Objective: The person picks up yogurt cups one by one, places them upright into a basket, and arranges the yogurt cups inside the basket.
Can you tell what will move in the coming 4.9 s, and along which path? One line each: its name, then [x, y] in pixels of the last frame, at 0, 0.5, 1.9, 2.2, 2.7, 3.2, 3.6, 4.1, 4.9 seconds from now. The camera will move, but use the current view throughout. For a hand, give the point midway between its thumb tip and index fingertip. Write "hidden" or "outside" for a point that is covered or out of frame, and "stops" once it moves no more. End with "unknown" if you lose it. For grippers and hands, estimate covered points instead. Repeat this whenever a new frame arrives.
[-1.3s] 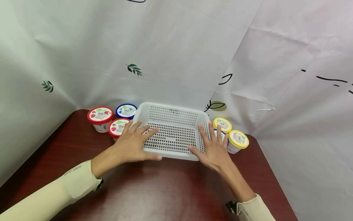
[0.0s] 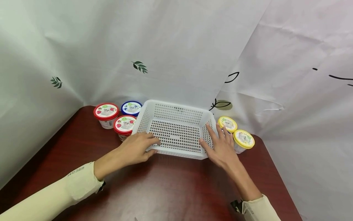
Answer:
blue-lidded yogurt cup: [223, 138] [223, 138] [223, 138] [223, 138] [223, 141] [223, 141] [223, 142] [224, 144] [228, 147]
right hand: [203, 133] [207, 133] [220, 139] [218, 141] [215, 139] [216, 140] [218, 139] [216, 141] [222, 144]

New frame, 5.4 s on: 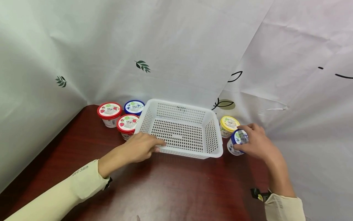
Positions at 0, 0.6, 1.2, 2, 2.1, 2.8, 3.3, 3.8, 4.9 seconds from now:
blue-lidded yogurt cup: [238, 142] [237, 136] [228, 131] [218, 132] [217, 132] [209, 136] [205, 137] [202, 139] [200, 140]
right hand: [235, 139] [235, 132] [224, 129] [214, 131] [213, 132] [204, 135] [200, 135] [197, 138] [193, 140]

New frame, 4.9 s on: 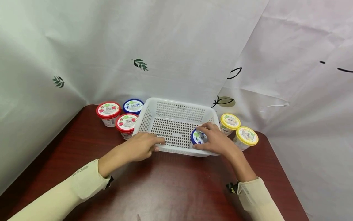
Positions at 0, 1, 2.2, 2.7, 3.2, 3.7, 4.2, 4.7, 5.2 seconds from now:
right hand: [192, 138] [192, 135] [208, 127] [215, 126] [219, 127] [223, 129] [229, 129] [234, 129] [237, 130]

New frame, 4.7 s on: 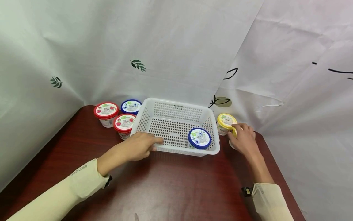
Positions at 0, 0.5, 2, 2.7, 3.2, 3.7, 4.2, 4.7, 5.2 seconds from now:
yellow-lidded yogurt cup: [241, 138] [241, 138] [240, 138] [240, 138] [240, 140] [242, 139] [242, 135] [240, 133] [236, 130]
right hand: [230, 129] [234, 129] [235, 130] [235, 131] [236, 133] [237, 132] [238, 129] [237, 128] [233, 125]

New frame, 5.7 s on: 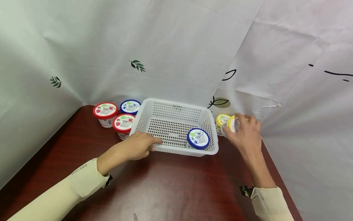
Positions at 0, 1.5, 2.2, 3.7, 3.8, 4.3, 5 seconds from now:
yellow-lidded yogurt cup: [232, 126] [222, 120] [216, 117] [207, 119] [206, 119] [204, 118] [201, 119]
right hand: [230, 122] [219, 115] [214, 114] [203, 116] [203, 116] [201, 116] [199, 116]

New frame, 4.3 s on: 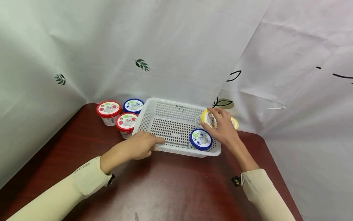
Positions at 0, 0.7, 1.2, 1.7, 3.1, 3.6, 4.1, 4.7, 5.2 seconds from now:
yellow-lidded yogurt cup: [207, 119] [204, 120] [203, 120] [202, 120] [198, 121] stops
right hand: [204, 116] [202, 117] [199, 118] [197, 118] [191, 120] [191, 121] [192, 120] [196, 116] [200, 115]

